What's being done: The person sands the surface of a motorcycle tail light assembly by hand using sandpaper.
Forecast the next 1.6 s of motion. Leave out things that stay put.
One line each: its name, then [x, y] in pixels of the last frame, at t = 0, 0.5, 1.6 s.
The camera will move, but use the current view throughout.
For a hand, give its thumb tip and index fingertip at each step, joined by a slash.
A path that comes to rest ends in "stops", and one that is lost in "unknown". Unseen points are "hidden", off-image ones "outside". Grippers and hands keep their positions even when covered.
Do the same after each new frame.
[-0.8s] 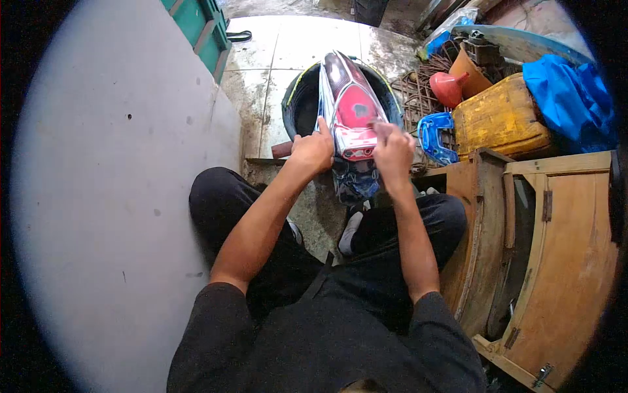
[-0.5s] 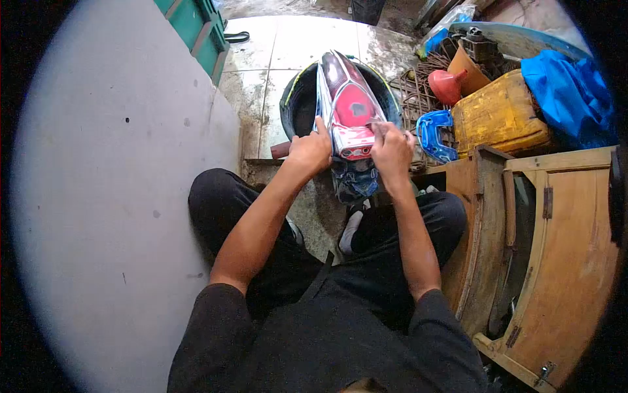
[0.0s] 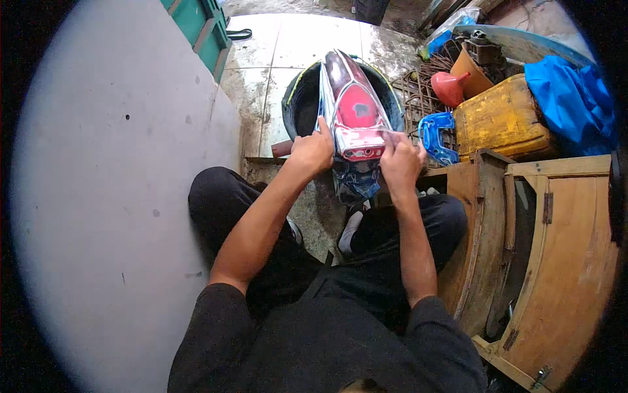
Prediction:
small piece of sandpaper: [387, 137] [376, 144] [363, 140]
right hand: [386, 143]/[384, 134] [374, 147]/[374, 145] [359, 148]/[355, 144]

